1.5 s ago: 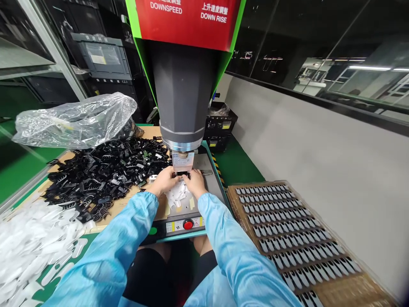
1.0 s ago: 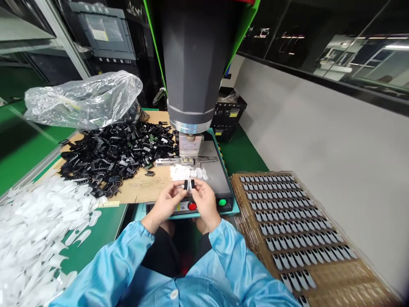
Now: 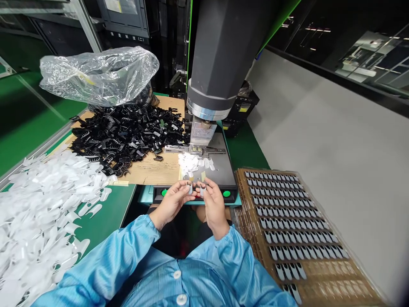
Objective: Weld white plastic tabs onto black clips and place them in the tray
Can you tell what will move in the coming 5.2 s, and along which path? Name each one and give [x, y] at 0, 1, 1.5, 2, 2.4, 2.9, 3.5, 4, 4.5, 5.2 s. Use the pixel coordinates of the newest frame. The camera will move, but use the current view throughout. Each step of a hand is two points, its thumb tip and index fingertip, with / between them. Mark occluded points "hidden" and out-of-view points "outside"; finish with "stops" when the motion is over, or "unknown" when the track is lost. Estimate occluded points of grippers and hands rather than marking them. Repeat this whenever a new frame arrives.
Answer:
black clip with white tab: [190, 188] [198, 199] [204, 218] [205, 220] [207, 224] [211, 234] [216, 249] [307, 306] [305, 293] [305, 293]
black clip with white tab: [203, 189] [222, 204] [234, 232] [233, 234] [241, 247] [248, 271] [257, 303] outside outside hidden
left hand: [191, 186]/[191, 183] [195, 198]/[196, 192] [204, 216]/[204, 210] [204, 217]/[204, 211] [205, 223]/[206, 216] [209, 233]/[209, 227] [211, 250]/[211, 243] [211, 246]/[209, 238] [210, 245]/[208, 238] [212, 241]/[210, 235]
right hand: [203, 188]/[205, 179] [201, 202]/[205, 195] [212, 219]/[216, 209] [213, 220]/[218, 212] [214, 227]/[220, 222] [217, 238]/[224, 236] [218, 252]/[221, 244] outside/[309, 301] outside/[324, 300] [294, 266]/[293, 255]

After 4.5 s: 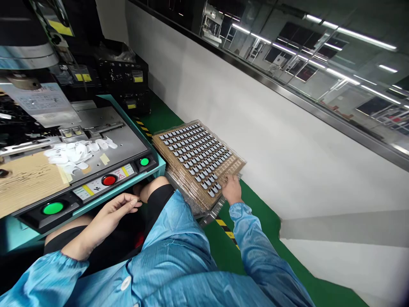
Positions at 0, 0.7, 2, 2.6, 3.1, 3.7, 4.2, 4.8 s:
black clip with white tab: [224, 181] hidden [200, 156] [200, 156] [200, 156] hidden hidden hidden
white plastic tab: hidden hidden hidden [80, 134] [69, 126] hidden hidden hidden
white plastic tab: hidden hidden [116, 141] [119, 139] [84, 124] hidden hidden hidden
left hand: [136, 201]/[138, 201] [134, 198]/[135, 195] [101, 137]/[108, 138] [82, 138]/[81, 140] [70, 129]/[72, 133] [53, 144]/[51, 136] [7, 166]/[6, 164] outside
right hand: [227, 184]/[225, 177] [206, 171]/[205, 165] [119, 144]/[119, 141] [120, 140]/[121, 140] [90, 127]/[83, 124] [82, 134]/[73, 125] outside outside

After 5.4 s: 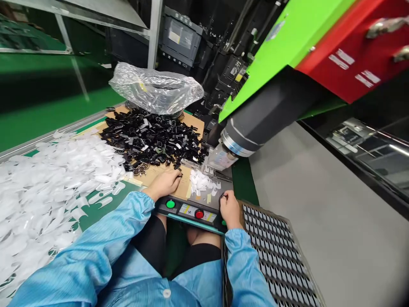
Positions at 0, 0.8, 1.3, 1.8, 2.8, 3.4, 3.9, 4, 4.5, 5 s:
black plastic clip: [180, 176] [191, 179] [208, 171] [208, 170] [210, 171] hidden hidden hidden hidden [209, 169]
black plastic clip: [224, 196] [221, 202] [223, 200] [224, 199] [214, 173] hidden hidden hidden hidden [216, 173]
left hand: [179, 178]/[181, 177] [189, 180]/[191, 178] [209, 173]/[208, 171] [205, 177]/[208, 172] [188, 189]/[191, 178] [174, 206]/[186, 188] [178, 206]/[184, 189] [180, 205]/[184, 189] [193, 192]/[191, 179] [211, 174]/[212, 169]
right hand: [224, 198]/[223, 197] [224, 205]/[222, 198] [224, 204]/[221, 198] [225, 201]/[222, 195] [230, 212]/[231, 201] [228, 218]/[231, 206] [213, 192]/[219, 182] [210, 192]/[216, 182] [217, 185]/[219, 178] [212, 171]/[214, 168]

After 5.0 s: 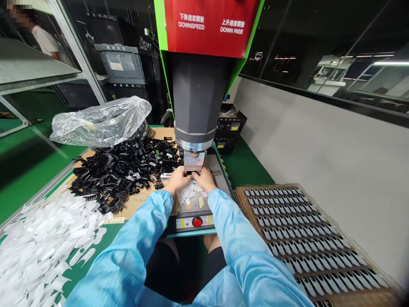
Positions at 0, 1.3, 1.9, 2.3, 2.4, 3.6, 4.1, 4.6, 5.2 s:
black plastic clip: [188, 172] [190, 224] [189, 229] [191, 232] [191, 234] [194, 236] [199, 251] outside outside
black plastic clip: [196, 172] [196, 225] [200, 230] [204, 234] [204, 236] [199, 236] [202, 257] outside outside
white plastic tab: hidden [191, 226] [187, 232] [189, 235] [190, 238] [192, 238] [200, 255] outside outside
white plastic tab: hidden [195, 226] [200, 231] [203, 235] [204, 237] hidden [201, 257] hidden hidden
left hand: [193, 176]/[193, 170] [194, 232]/[191, 224] [188, 226]/[193, 221] [190, 229]/[194, 223] [190, 232]/[194, 224] [197, 241]/[196, 231] [195, 247]/[190, 247] [198, 253]/[194, 252] [197, 252]/[195, 252]
right hand: [194, 173]/[196, 168] [194, 228]/[197, 220] [204, 229]/[201, 218] [201, 239]/[203, 226] [200, 237]/[201, 228] [202, 232]/[200, 233] [192, 256]/[196, 241] outside outside

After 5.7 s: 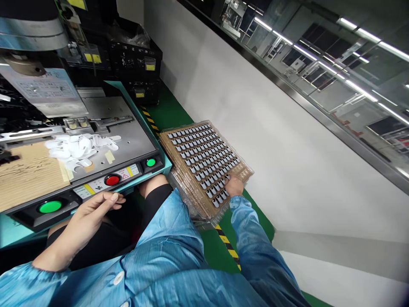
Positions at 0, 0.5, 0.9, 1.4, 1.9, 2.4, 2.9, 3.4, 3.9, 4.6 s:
black plastic clip: hidden hidden hidden hidden hidden hidden hidden outside outside [74, 117]
black plastic clip: hidden hidden hidden hidden hidden hidden hidden outside [13, 154] [86, 116]
white plastic tab: hidden hidden hidden hidden [77, 129] [78, 119] [67, 117] hidden hidden hidden
white plastic tab: hidden hidden hidden hidden [117, 138] [89, 119] hidden hidden hidden hidden
left hand: [118, 198]/[120, 199] [114, 191]/[117, 195] [95, 156]/[98, 152] [118, 137]/[121, 138] [75, 136]/[85, 131] [80, 127]/[87, 121] [30, 142]/[26, 130] outside outside [75, 119]/[77, 118]
right hand: [228, 180]/[228, 174] [199, 158]/[198, 152] [116, 147]/[118, 140] [118, 148]/[120, 146] [121, 140]/[116, 141] [90, 126]/[82, 116] [83, 131]/[74, 120] [3, 149]/outside [17, 153]/[13, 157] [87, 120]/[87, 114]

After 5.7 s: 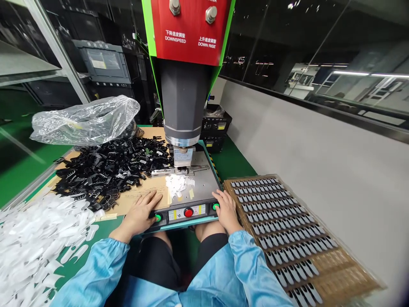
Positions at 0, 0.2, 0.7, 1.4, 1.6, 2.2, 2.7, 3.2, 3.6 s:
black plastic clip: [180, 170] [180, 170] [178, 170] [176, 170] [178, 169] [181, 195] [184, 211] stops
black plastic clip: [185, 170] [185, 170] [185, 170] [185, 170] [186, 169] [187, 195] [188, 207] [188, 210] [189, 212]
white plastic tab: hidden hidden hidden hidden hidden [183, 197] [185, 210] [185, 212] [182, 214]
white plastic tab: hidden hidden hidden hidden hidden [185, 197] [186, 209] [188, 212] [191, 213]
left hand: [154, 216]/[160, 195] [154, 216]/[160, 195] [157, 214]/[160, 195] [178, 174]/[173, 163] [183, 172]/[180, 163] [182, 202]/[180, 196] [187, 216]/[186, 208] [186, 216]/[187, 210] [187, 217]/[185, 212]
right hand: [220, 206]/[212, 193] [220, 207]/[212, 193] [213, 198]/[208, 192] [186, 172]/[189, 164] [183, 169]/[186, 163] [187, 197]/[186, 191] [187, 211]/[190, 202] [186, 214]/[190, 204] [186, 215]/[190, 206]

